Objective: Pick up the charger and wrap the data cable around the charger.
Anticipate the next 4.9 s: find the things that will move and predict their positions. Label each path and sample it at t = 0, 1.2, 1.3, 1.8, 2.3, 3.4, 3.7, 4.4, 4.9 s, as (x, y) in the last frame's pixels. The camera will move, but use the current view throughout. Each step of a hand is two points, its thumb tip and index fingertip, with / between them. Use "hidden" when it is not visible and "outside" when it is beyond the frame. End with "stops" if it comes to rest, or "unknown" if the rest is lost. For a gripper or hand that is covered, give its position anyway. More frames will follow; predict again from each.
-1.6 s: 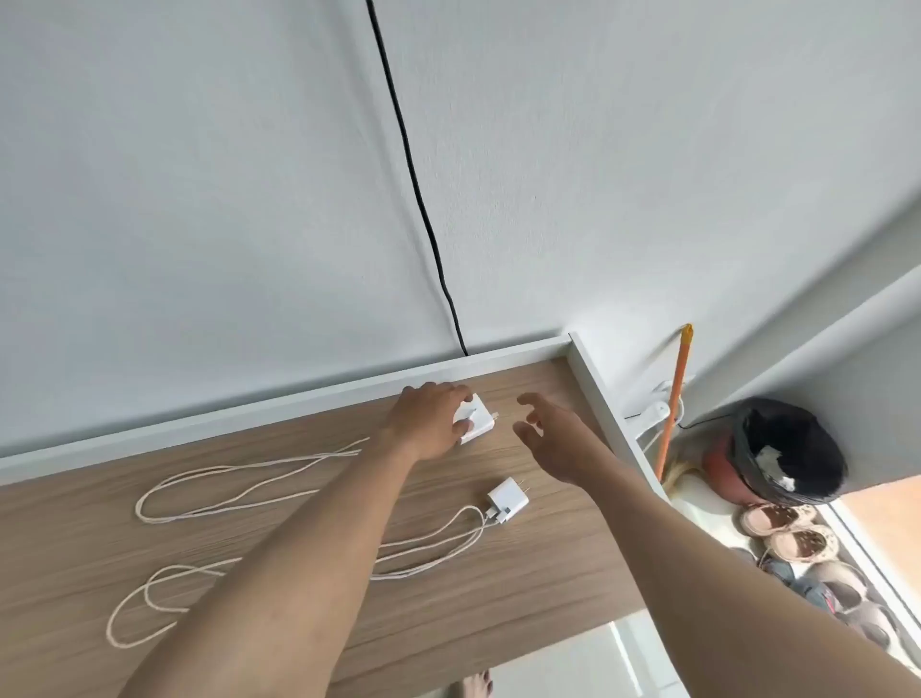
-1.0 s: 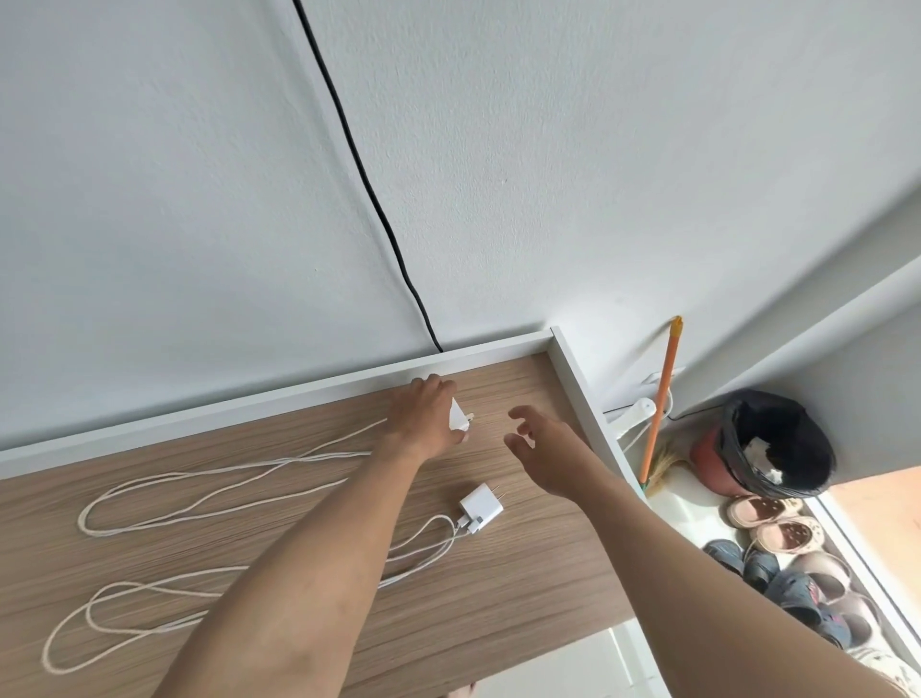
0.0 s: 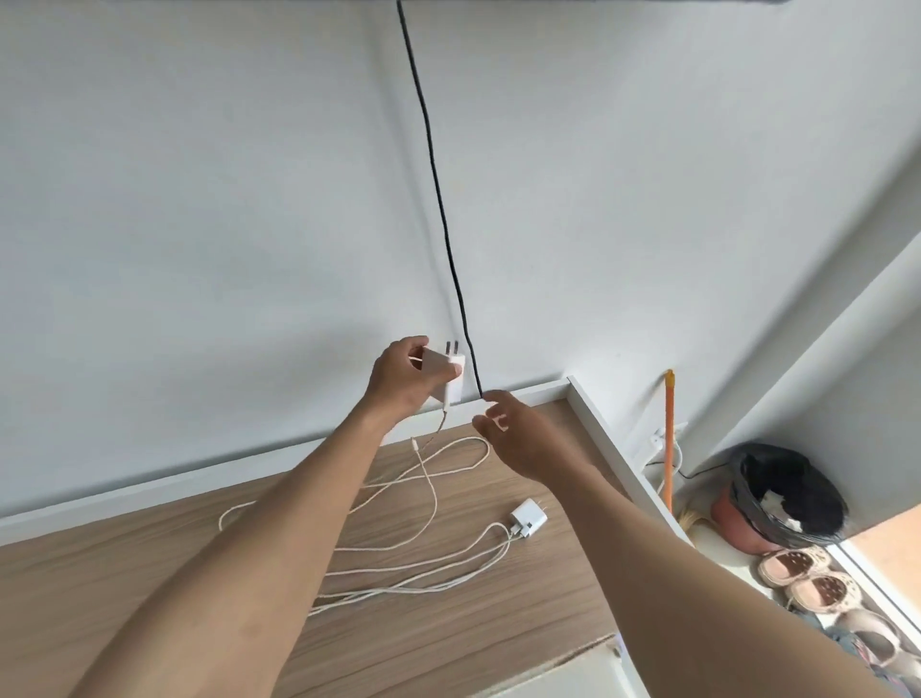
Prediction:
white charger block: (443, 376) outside outside outside outside outside outside outside outside
white data cable: (391, 486) (319, 532) (319, 534) (289, 556) (276, 554) (226, 560) (233, 559) (228, 560) (297, 544)
left hand: (456, 367)/(429, 340) outside outside outside outside outside outside outside outside
right hand: (475, 417)/(482, 396) (96, 434)/(73, 480) (76, 422)/(47, 466) outside outside outside outside outside outside

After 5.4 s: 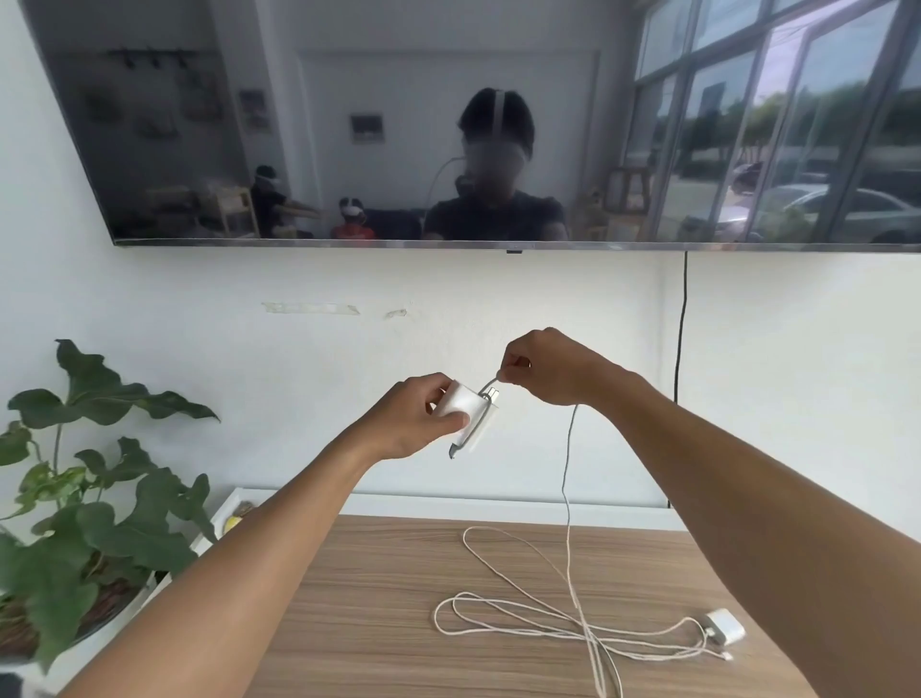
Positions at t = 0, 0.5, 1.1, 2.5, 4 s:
white charger block: (466, 414) (452, 398) (443, 367) (464, 463) (452, 379)
white data cable: (568, 533) (530, 527) (522, 539) (545, 543) (513, 543)
left hand: (463, 416)/(462, 406) (449, 399)/(439, 393) (438, 362)/(441, 373) (465, 454)/(466, 457) (446, 371)/(448, 384)
right hand: (501, 371)/(506, 380) (493, 368)/(488, 383) (479, 406)/(471, 416) (500, 430)/(491, 445) (469, 424)/(458, 439)

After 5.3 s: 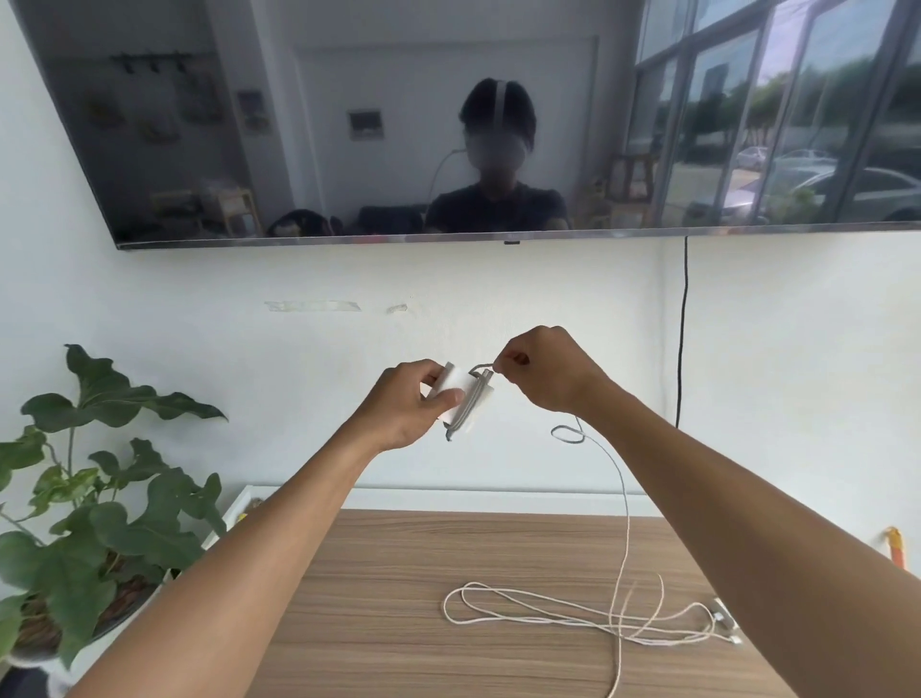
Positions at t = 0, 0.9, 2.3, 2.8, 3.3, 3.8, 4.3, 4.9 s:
white charger block: (463, 399) (455, 348) (472, 349) (465, 305) (412, 311) (447, 324) (481, 344) (486, 429)
white data cable: (619, 472) (534, 501) (511, 482) (531, 496) (525, 481) (460, 488) (512, 479) (574, 475)
left hand: (458, 389)/(456, 381) (450, 342)/(451, 357) (461, 345)/(477, 349) (455, 299)/(472, 312) (405, 308)/(416, 319) (439, 318)/(449, 329) (472, 338)/(481, 352) (482, 414)/(487, 415)
right hand: (508, 358)/(498, 374) (488, 364)/(479, 385) (484, 396)/(476, 416) (494, 402)/(506, 458) (547, 490)/(557, 534) (507, 412)/(492, 407) (488, 392)/(480, 411) (528, 397)/(520, 412)

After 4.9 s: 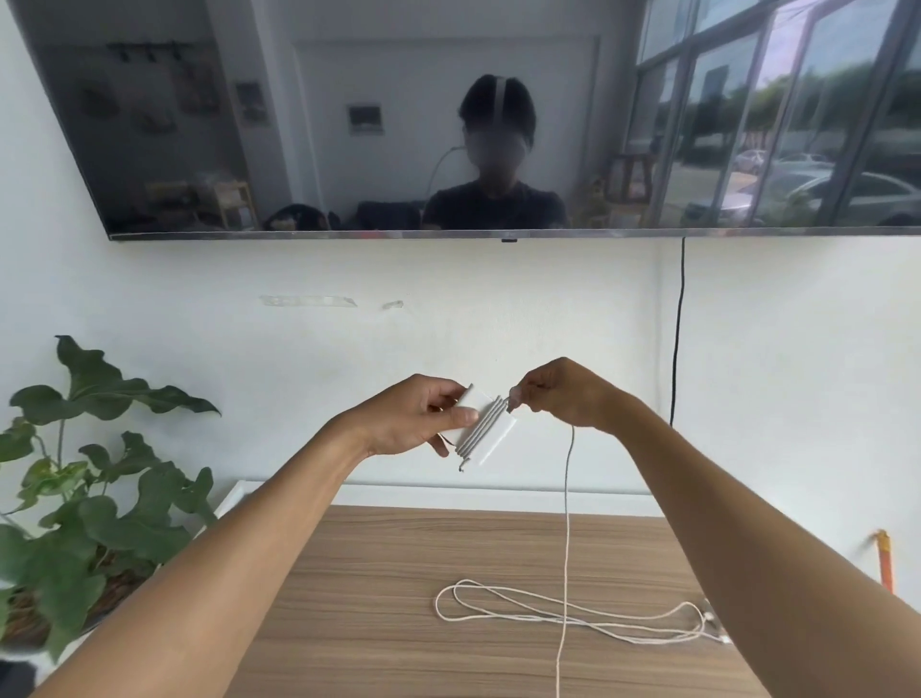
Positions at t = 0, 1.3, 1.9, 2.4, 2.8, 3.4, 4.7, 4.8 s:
white charger block: (479, 427) (466, 383) (464, 378) (471, 427) (458, 463) (455, 416) (475, 393) (476, 393)
white data cable: (567, 475) (537, 514) (529, 546) (547, 497) (572, 479) (566, 506) (517, 533) (519, 523)
left hand: (476, 412)/(481, 414) (463, 375)/(460, 392) (456, 373)/(464, 385) (460, 412)/(473, 413) (456, 451)/(462, 449) (458, 408)/(447, 406) (463, 381)/(472, 401) (461, 380)/(475, 401)
right hand: (522, 396)/(514, 411) (488, 396)/(483, 412) (478, 422)/(467, 436) (502, 443)/(498, 454) (482, 418)/(482, 432) (486, 402)/(485, 420) (476, 433)/(464, 442) (479, 433)/(470, 449)

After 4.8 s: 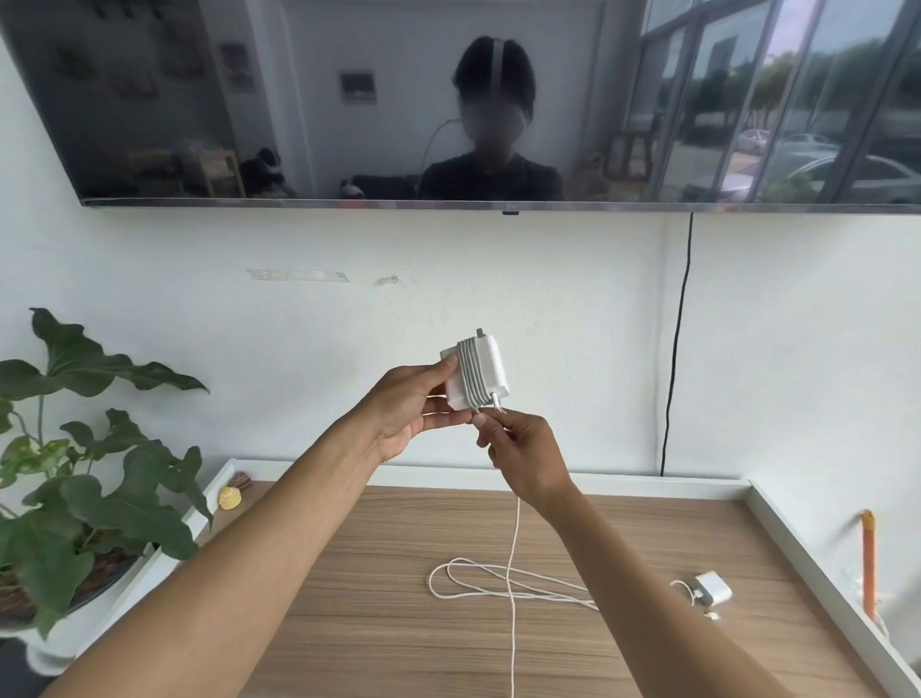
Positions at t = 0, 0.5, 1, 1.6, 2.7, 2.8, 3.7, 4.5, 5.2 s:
white charger block: (475, 373) (474, 464) (458, 426) (458, 381) (479, 469) (472, 481) (454, 428) (497, 416) (489, 478)
white data cable: (518, 507) (476, 464) (467, 429) (460, 383) (480, 466) (473, 481) (461, 431) (498, 417) (487, 477)
left hand: (459, 359)/(473, 381) (475, 442)/(479, 445) (463, 411)/(441, 420) (446, 365)/(447, 390) (482, 440)/(481, 453) (477, 456)/(479, 457) (457, 413)/(447, 411) (486, 402)/(484, 418) (490, 449)/(492, 450)
right hand: (477, 414)/(468, 430) (510, 413)/(499, 425) (490, 396)/(484, 410) (468, 421)/(466, 441) (514, 421)/(499, 433) (510, 411)/(500, 422) (486, 417)/(485, 432) (497, 462)/(488, 482) (520, 429)/(508, 440)

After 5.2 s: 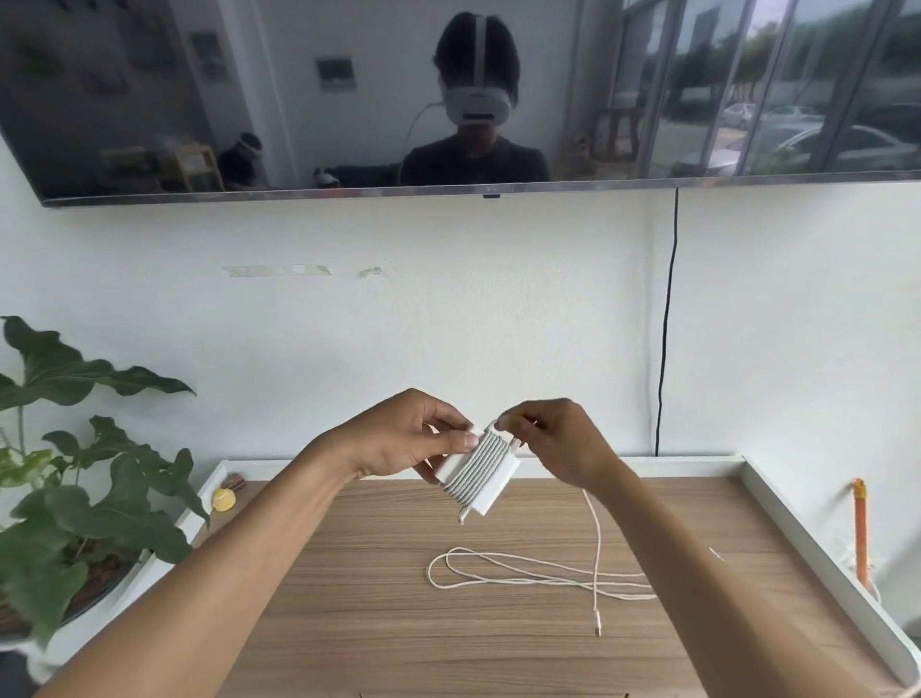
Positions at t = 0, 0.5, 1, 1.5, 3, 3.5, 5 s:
white charger block: (478, 469) (444, 459) (458, 422) (503, 408) (475, 443) (486, 434) (477, 431)
white data cable: (476, 468) (445, 461) (459, 424) (500, 409) (483, 433) (493, 426) (484, 427)
left hand: (477, 440)/(480, 440) (448, 437)/(441, 435) (450, 402)/(443, 414) (485, 388)/(489, 407) (468, 423)/(479, 408) (467, 419)/(476, 405) (458, 412)/(465, 404)
right hand: (508, 418)/(497, 429) (479, 412)/(471, 429) (473, 444)/(472, 485) (494, 463)/(484, 485) (495, 456)/(473, 459) (488, 452)/(485, 448) (516, 420)/(503, 422)

